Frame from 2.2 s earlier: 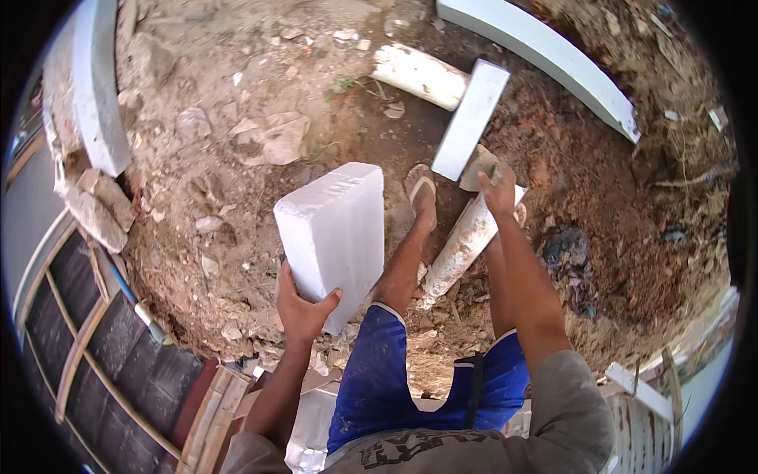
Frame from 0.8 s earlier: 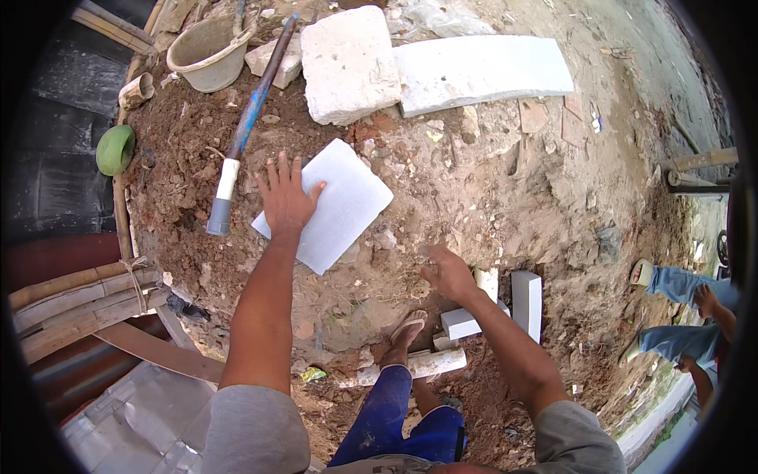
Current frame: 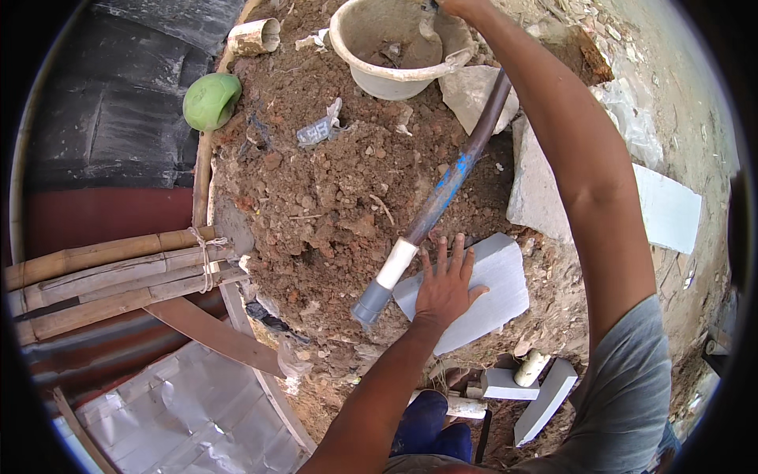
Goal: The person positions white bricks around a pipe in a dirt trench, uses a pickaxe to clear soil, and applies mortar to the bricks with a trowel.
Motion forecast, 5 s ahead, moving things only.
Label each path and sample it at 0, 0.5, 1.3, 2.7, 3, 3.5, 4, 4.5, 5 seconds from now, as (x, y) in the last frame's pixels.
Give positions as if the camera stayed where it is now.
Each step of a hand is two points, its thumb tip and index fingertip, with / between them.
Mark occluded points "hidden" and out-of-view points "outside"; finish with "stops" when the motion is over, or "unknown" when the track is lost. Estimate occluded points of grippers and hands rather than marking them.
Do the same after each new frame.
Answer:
white brick with dirt specks: (509, 384) (509, 384) (509, 384) (524, 393) stops
mason's trowel: (425, 36) (508, 288) (511, 431) (516, 457) (513, 459) (511, 458) (513, 456) (508, 454) (506, 451)
left hand: (487, 288)/(472, 247) (469, 261)/(456, 226) (499, 397)/(512, 377) (503, 386)/(517, 375) (507, 385)/(522, 374) (498, 385)/(515, 365) (503, 345)/(495, 337) (543, 367)/(554, 357) (519, 373)/(530, 369)
right hand: outside (629, 373)/(648, 332) (500, 443)/(498, 441) (499, 465)/(501, 464) (499, 465)/(499, 465) (496, 465)/(497, 465) (496, 465)/(497, 464) (495, 460)/(495, 462) (490, 459)/(491, 460)

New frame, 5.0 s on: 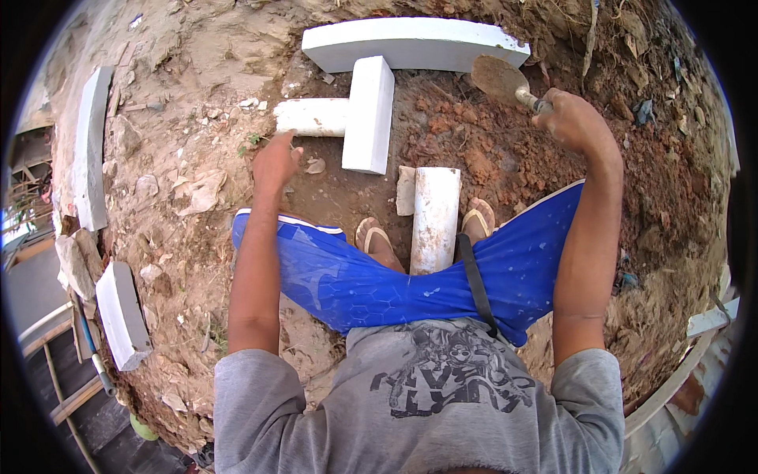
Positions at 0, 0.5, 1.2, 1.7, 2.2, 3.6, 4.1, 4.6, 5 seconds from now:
mason's trowel: (510, 85) (502, 86) (418, 120) (413, 202) (424, 170) (376, 88) (387, 94) (355, 75) (360, 69)
left hand: (304, 156)/(300, 136) (333, 190)/(347, 162) (335, 181)/(349, 156) (339, 186)/(348, 161) (340, 177)/(342, 152) (378, 163)/(347, 130) (378, 162)/(345, 134) (381, 161)/(348, 143) (381, 161)/(350, 142)
right hand: (541, 122)/(551, 117) (535, 115)/(544, 109) (472, 136)/(461, 117) (454, 192)/(442, 183) (466, 175)/(463, 171) (413, 115)/(414, 105) (426, 124)/(429, 116) (392, 117)/(396, 100) (393, 114)/(397, 97)

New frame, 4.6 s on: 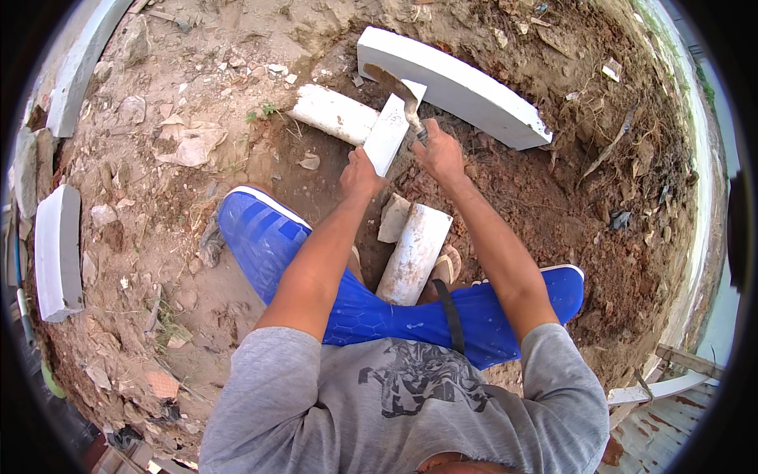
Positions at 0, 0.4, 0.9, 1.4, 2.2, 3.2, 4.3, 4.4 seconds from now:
white brick with dirt specks: (391, 129) (392, 130) (391, 130) (390, 132) (396, 131) (395, 129) (393, 148) (392, 147)
mason's trowel: (403, 95) (408, 91) (403, 103) (399, 113) (405, 108) (396, 132) (409, 89) (413, 77)
left hand: (386, 183)/(361, 153) (385, 183)/(363, 154) (387, 182)/(364, 155) (388, 180)/(366, 153) (391, 182)/(368, 152) (389, 180)/(367, 155) (393, 195)/(376, 167) (394, 196)/(378, 168)
right hand: (419, 149)/(428, 135) (419, 146)/(429, 132) (424, 153)/(432, 138) (423, 161)/(430, 148) (425, 150)/(433, 135) (413, 179)/(425, 168) (435, 129)/(438, 117) (437, 129)/(439, 118)

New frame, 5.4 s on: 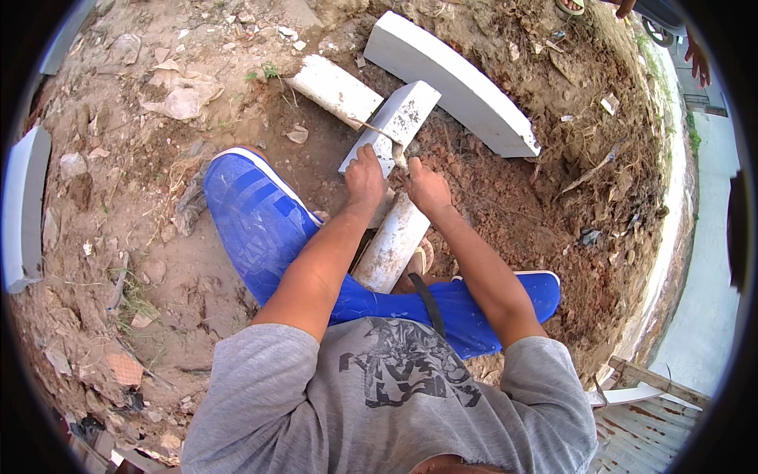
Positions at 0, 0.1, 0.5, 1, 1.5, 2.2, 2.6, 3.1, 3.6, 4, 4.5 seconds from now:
mason's trowel: (386, 139) (382, 136) (390, 134) (419, 87) (438, 74) (397, 128) (389, 135) (395, 139) (391, 135) (397, 125) (393, 143)
left hand: (380, 177)/(368, 151) (379, 174)/(366, 149) (383, 180)/(368, 151) (382, 183)/(367, 152) (384, 182)/(372, 152) (381, 178)/(369, 152) (380, 177)/(369, 149) (372, 173)/(355, 143) stops
right hand: (406, 178)/(414, 168) (407, 178)/(415, 168) (406, 180)/(413, 169) (425, 142)/(434, 131) (435, 126)/(440, 120) (400, 176)/(412, 165) (404, 177)/(414, 167) (401, 182)/(412, 170) (399, 187)/(408, 177) (404, 177)/(415, 168) (399, 181)/(412, 173)

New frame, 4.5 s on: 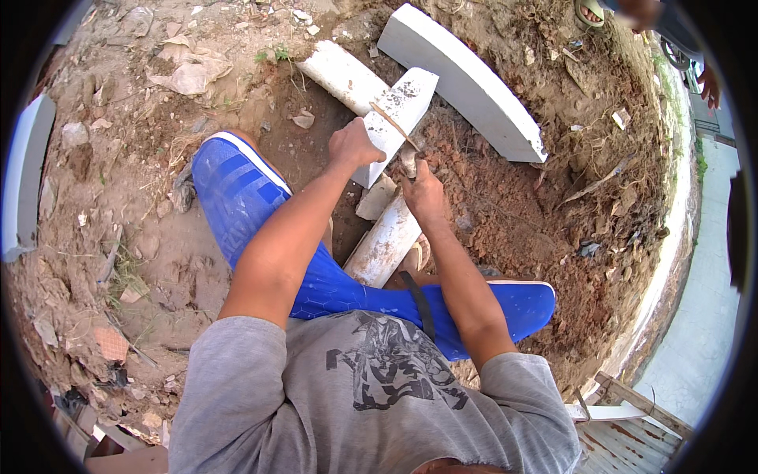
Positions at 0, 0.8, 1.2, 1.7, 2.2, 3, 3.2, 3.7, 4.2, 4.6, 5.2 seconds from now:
white brick with dirt specks: (394, 122) (382, 139) (380, 138) (382, 142) (384, 137) (388, 139) (387, 139) (394, 138) (405, 131) (373, 155) (388, 157)
mason's trowel: (400, 134) (387, 134) (449, 102) (416, 111) (436, 91) (438, 88) (419, 88) (420, 117) (410, 140) (400, 139) (416, 136)
left hand: (380, 160)/(359, 132) (359, 165)/(345, 138) (353, 166)/(341, 140) (354, 170)/(341, 140) (356, 168)/(342, 139) (352, 182)/(343, 149) (355, 182)/(346, 148) (356, 182)/(346, 146) (377, 175)/(366, 139) (373, 159)/(359, 136) (388, 167)/(358, 116)
right hand: (403, 173)/(417, 166) (399, 183)/(408, 172) (420, 155)/(430, 149) (429, 153)/(437, 143) (434, 145)/(438, 135) (425, 141)/(431, 135) (422, 143)/(426, 137) (422, 160)/(431, 155) (411, 186)/(423, 175) (398, 186)/(409, 174) (407, 186)/(416, 175)

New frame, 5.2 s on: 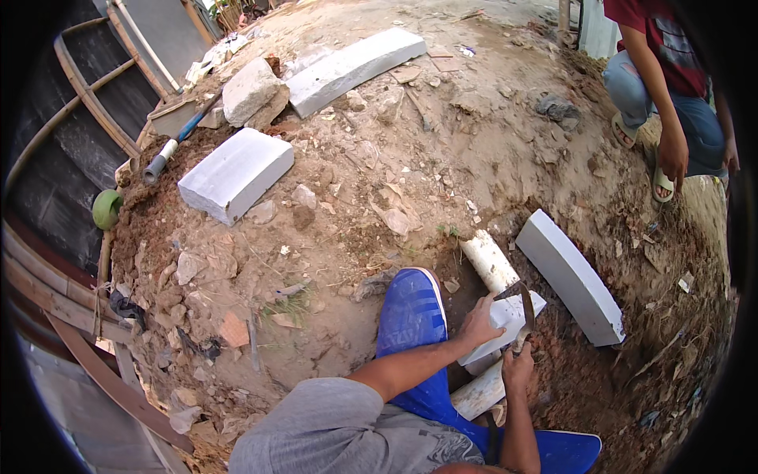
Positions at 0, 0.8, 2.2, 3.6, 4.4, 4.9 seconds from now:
white brick with dirt specks: (505, 325) (494, 329) (524, 306) (263, 209) (276, 133) (305, 16)
mason's trowel: (527, 314) (525, 323) (554, 316) (599, 297) (409, 28) (309, 1)
left hand: (502, 332)/(493, 290) (503, 329)/(485, 300) (516, 336)/(503, 307) (239, 238)/(201, 201) (275, 131)/(234, 142) (306, 6)/(258, 24)
right hand: (510, 350)/(519, 344) (514, 357)/(523, 345) (533, 350)/(534, 352) (609, 378)/(616, 380) (439, 48)/(447, 55) outside

